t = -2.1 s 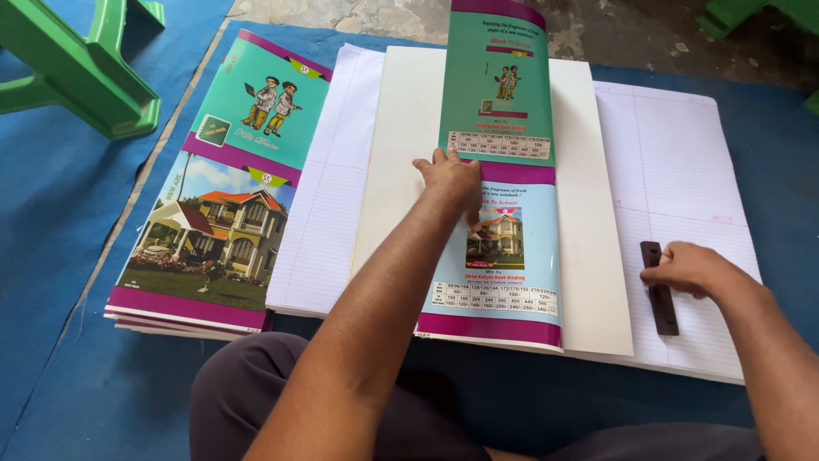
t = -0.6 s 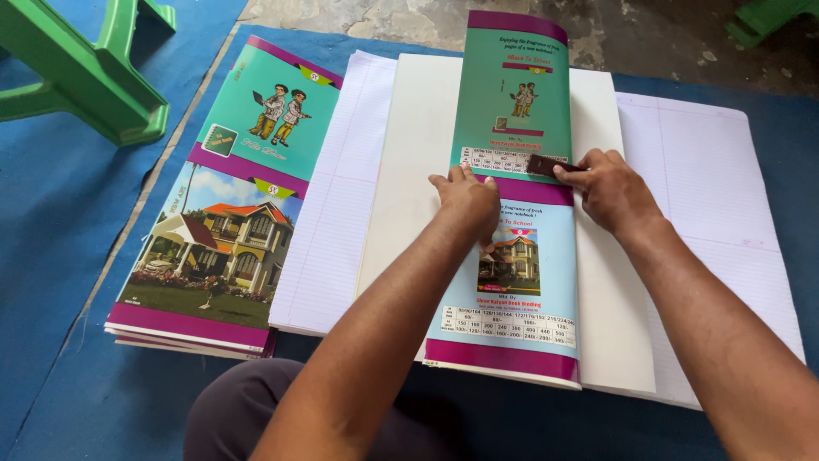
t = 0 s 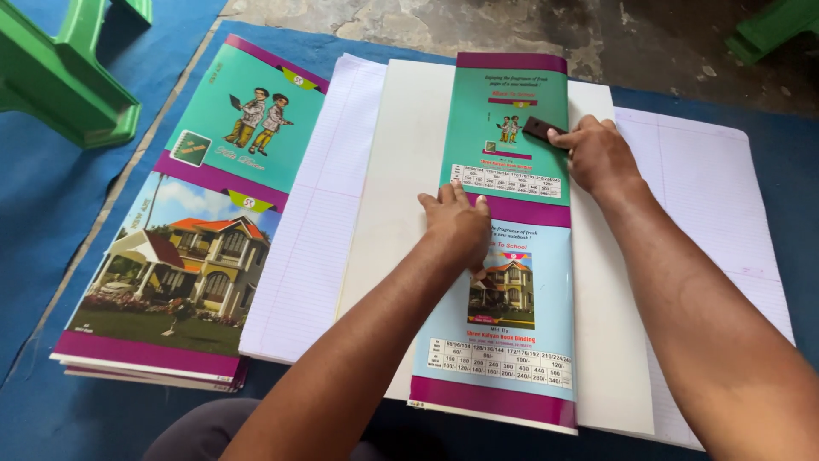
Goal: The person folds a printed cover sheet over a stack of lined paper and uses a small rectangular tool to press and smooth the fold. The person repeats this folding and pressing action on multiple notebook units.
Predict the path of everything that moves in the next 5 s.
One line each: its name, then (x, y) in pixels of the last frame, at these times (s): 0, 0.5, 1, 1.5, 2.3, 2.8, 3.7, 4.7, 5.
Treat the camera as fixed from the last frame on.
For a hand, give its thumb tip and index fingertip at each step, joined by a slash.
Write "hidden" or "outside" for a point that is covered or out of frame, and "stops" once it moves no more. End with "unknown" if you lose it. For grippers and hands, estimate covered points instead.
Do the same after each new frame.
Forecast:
dark brown rectangular pressing tool: (548, 133) (550, 90) (557, 79) (559, 126) (560, 204) (554, 223) (558, 301) (558, 403) (559, 439)
left hand: (479, 279)/(480, 197) (476, 268)/(480, 190) (476, 270)/(479, 190) (481, 282)/(482, 197) (485, 296)/(486, 207) stops
right hand: (553, 141)/(552, 143) (553, 98)/(554, 102) (564, 108)/(560, 81) (578, 148)/(562, 123) (582, 217)/(561, 192) (580, 236)/(555, 210) (589, 305)/(557, 277) (606, 403)/(562, 373) (610, 440)/(565, 409)

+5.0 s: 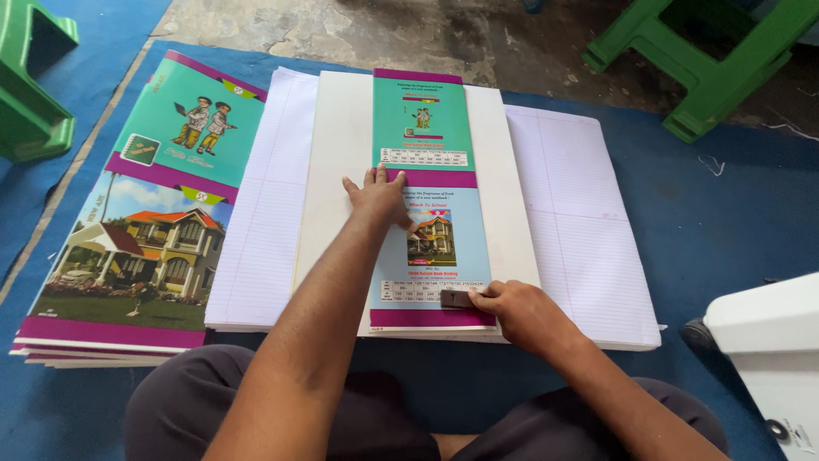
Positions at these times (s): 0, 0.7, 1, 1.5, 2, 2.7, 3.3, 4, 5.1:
dark brown rectangular pressing tool: (462, 300) (469, 329) (476, 320) (572, 249) (570, 268) (574, 283) stops
printed notebook cover sheet: (426, 179) (427, 184) (430, 185) (431, 185) (428, 182) (428, 180) (431, 180) (407, 159) (296, 165)
left hand: (414, 234)/(403, 172) (416, 228)/(394, 195) (407, 261)/(387, 227) (406, 287)/(385, 243) (406, 283)/(386, 241) (407, 281)/(386, 240) (480, 250)/(432, 232) (434, 221)/(401, 198) (201, 237)/(195, 185)
right hand: (499, 306)/(470, 293) (505, 332)/(475, 318) (510, 331)/(488, 303) (579, 277)/(582, 246) (566, 279)/(574, 256) (484, 271)/(499, 254) (495, 250)/(469, 234) (513, 233)/(449, 256) (466, 268)/(455, 273)

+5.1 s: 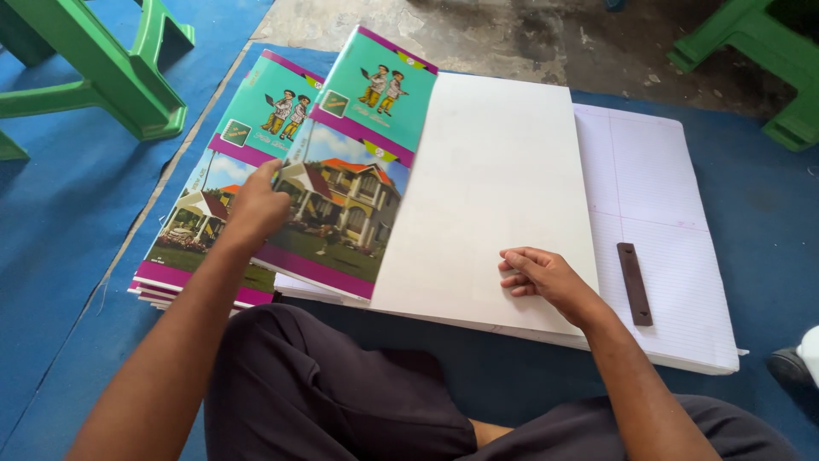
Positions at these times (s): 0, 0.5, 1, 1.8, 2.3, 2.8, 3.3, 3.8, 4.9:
printed notebook cover sheet: (361, 147) (280, 149) (249, 155) stops
printed notebook cover sheet: (480, 199) (480, 199) (480, 199) (480, 199) (450, 198) (446, 189) (440, 190) (449, 182) (496, 189)
left hand: (278, 203)/(277, 160) (204, 201)/(197, 161) (168, 205)/(168, 165) (230, 196)/(219, 171) (364, 214)/(350, 194) (382, 231)/(358, 209) (378, 232)/(359, 213) (354, 192)/(352, 203) (404, 224)/(389, 238)
right hand: (511, 253)/(500, 260) (507, 257)/(500, 259) (506, 258)/(498, 260) (529, 256)/(539, 240) (550, 257)/(592, 253) (551, 254)/(580, 250) (568, 248)/(583, 235) (581, 243)/(587, 233) (660, 219)/(629, 217)

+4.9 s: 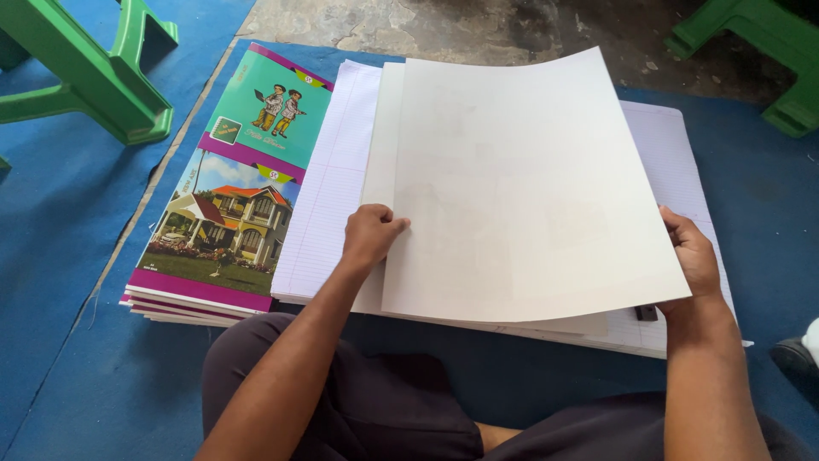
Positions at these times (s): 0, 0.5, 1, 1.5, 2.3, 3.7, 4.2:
printed notebook cover sheet: (518, 192) (507, 195) (484, 197) (485, 159) (462, 144) (461, 155) (461, 154)
left hand: (406, 223)/(391, 238) (417, 221)/(399, 199) (419, 223)/(424, 211) (432, 182)/(431, 205) (425, 190)/(426, 208) (415, 194)/(398, 181) (405, 189)/(399, 181)
right hand: (668, 208)/(636, 207) (598, 188)/(594, 163) (529, 213)/(532, 173) (451, 234)/(452, 197) (460, 149)/(481, 112) (453, 161)/(477, 125) (454, 163)/(477, 130)

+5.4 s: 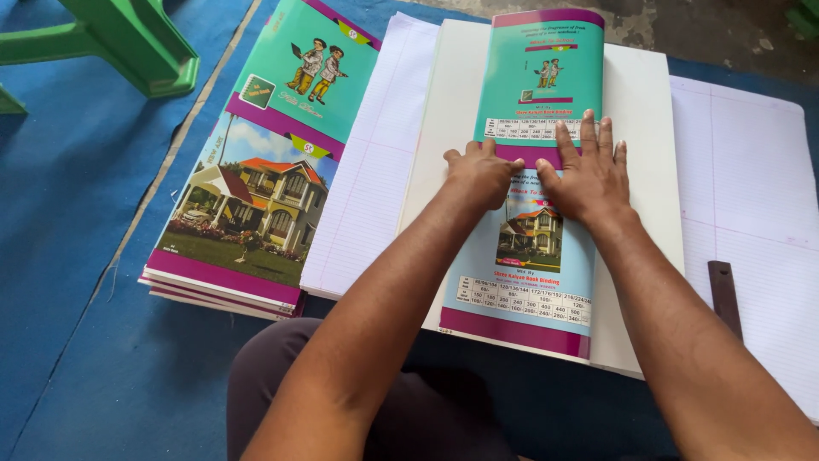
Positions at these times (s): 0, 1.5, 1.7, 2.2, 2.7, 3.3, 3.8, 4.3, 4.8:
dark brown rectangular pressing tool: (726, 301) (726, 301) (726, 301) (681, 298) (667, 220) (555, 196) (556, 154) (564, 115) (572, 85)
printed notebook cover sheet: (531, 161) (518, 166) (516, 162) (506, 159) (507, 159) (513, 165) (515, 175) (515, 187) (516, 202)
left hand: (494, 191)/(524, 164) (500, 229)/(499, 163) (496, 224)/(495, 162) (485, 221)/(501, 160) (486, 217)/(504, 162) (490, 227)/(508, 166) (493, 237)/(513, 176) (493, 258)/(513, 190) (493, 273)/(512, 205)
right hand: (540, 164)/(560, 122) (618, 189)/(625, 165) (660, 215)/(670, 188) (669, 289)/(726, 262) (663, 224)/(677, 189) (574, 223)/(550, 206) (578, 173)/(552, 167) (571, 136)/(573, 133) (580, 107)/(576, 99)

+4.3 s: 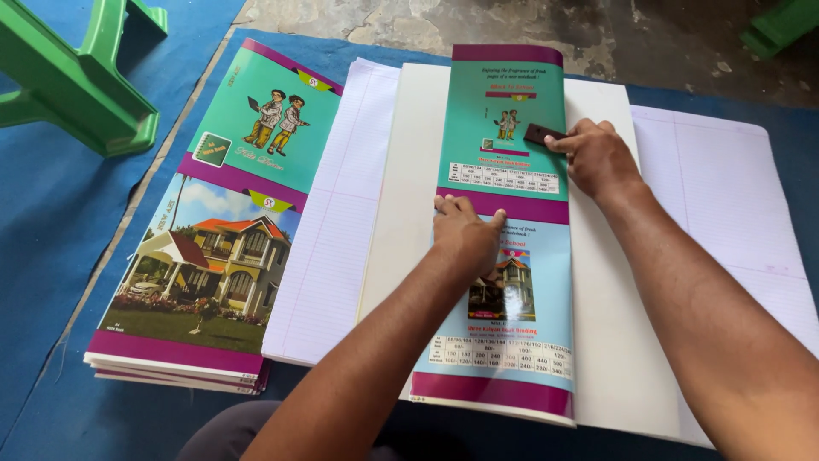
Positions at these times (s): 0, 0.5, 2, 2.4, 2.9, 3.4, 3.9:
dark brown rectangular pressing tool: (548, 137) (553, 108) (541, 149) (530, 174) (526, 212) (522, 249) (519, 289)
printed notebook cover sheet: (504, 207) (506, 222) (497, 199) (492, 186) (491, 178) stops
left hand: (488, 280)/(503, 210) (489, 296)/(503, 225) (483, 265)/(497, 202) (479, 252)/(492, 186) (476, 236)/(487, 174) (480, 238)/(483, 170) (479, 232)/(483, 168)
right hand: (556, 152)/(556, 149) (562, 124)/(557, 116) (559, 166)/(542, 144) (549, 194)/(528, 168) (543, 228)/(522, 204) (537, 266)/(522, 244) (546, 299)/(524, 283)

